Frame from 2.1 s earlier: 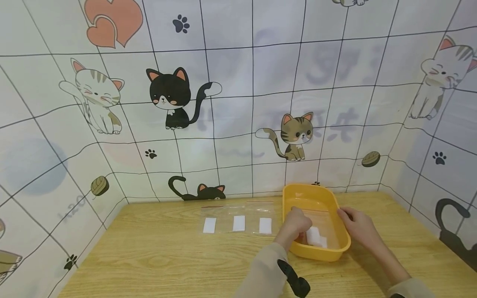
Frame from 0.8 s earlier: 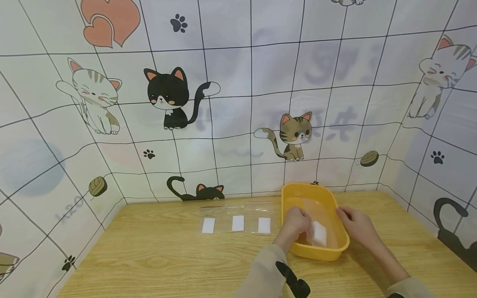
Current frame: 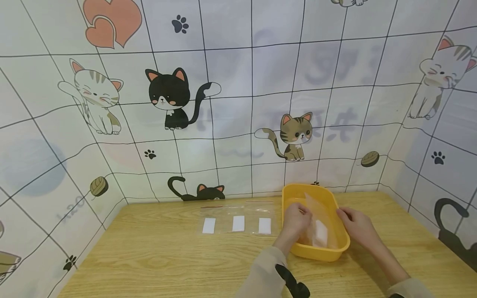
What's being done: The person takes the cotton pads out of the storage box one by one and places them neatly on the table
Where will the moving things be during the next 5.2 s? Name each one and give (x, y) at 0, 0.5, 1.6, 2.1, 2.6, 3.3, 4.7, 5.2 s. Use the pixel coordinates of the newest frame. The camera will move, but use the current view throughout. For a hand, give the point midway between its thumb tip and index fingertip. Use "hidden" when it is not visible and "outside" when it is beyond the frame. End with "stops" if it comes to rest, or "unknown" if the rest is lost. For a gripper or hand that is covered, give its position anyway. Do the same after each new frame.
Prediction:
clear zip bag with white cotton pad: (319, 223) (318, 220) (312, 215) (308, 213) (303, 213) (295, 210) (276, 205) (262, 204)
left hand: (313, 214) (315, 211) (311, 207) (307, 206) (302, 203) (294, 202) (271, 196) (259, 191)

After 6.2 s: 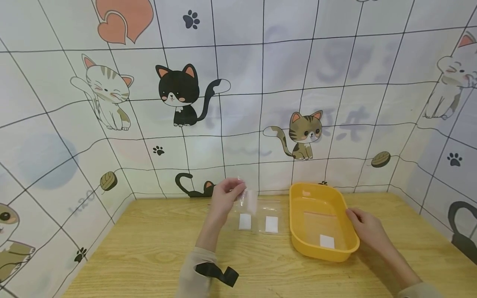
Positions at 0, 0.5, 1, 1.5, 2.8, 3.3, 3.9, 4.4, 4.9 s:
clear zip bag with white cotton pad: (250, 197) (246, 197) (239, 199) (229, 199) (207, 201) (197, 205) (191, 212) (190, 216) (191, 219)
left hand: (247, 184) (244, 185) (237, 187) (226, 187) (201, 189) (192, 194) (186, 201) (181, 206) (178, 209)

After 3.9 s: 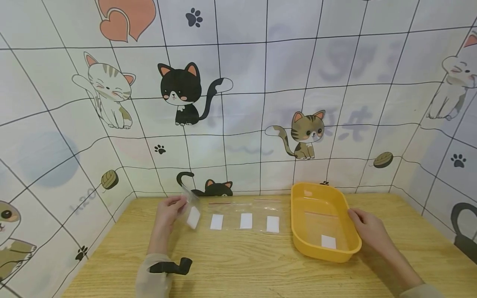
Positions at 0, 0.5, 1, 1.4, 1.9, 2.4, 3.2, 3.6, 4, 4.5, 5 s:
left hand: (188, 200) (183, 204) (180, 208) (179, 211) (179, 213) (179, 216) (177, 215) (176, 212) (180, 206) (191, 199) (201, 197)

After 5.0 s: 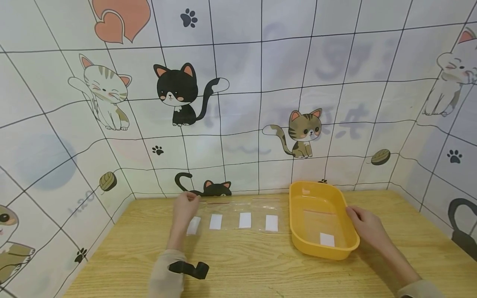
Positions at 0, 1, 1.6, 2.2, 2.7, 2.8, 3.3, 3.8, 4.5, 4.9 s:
left hand: (200, 197) (222, 195) (237, 195) (256, 196) (270, 199) (273, 200) (286, 201) (299, 205) (313, 208) (316, 208)

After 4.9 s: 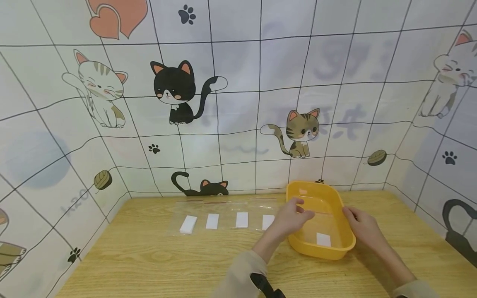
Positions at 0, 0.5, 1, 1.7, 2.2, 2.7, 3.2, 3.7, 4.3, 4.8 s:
left hand: (313, 208) (314, 208) (313, 209) (310, 211) (311, 212) (312, 214) (314, 215) (319, 220) (323, 220) (324, 211)

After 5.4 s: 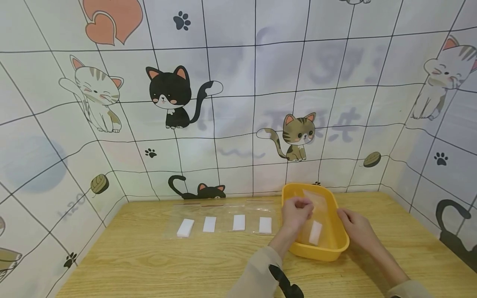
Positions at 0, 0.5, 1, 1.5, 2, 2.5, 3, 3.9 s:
clear zip bag with white cotton pad: (315, 221) (314, 215) (316, 212) (311, 212) (306, 213) (303, 215) (297, 216) (281, 218)
left hand: (316, 205) (316, 201) (317, 198) (312, 197) (306, 199) (302, 201) (295, 202) (278, 202)

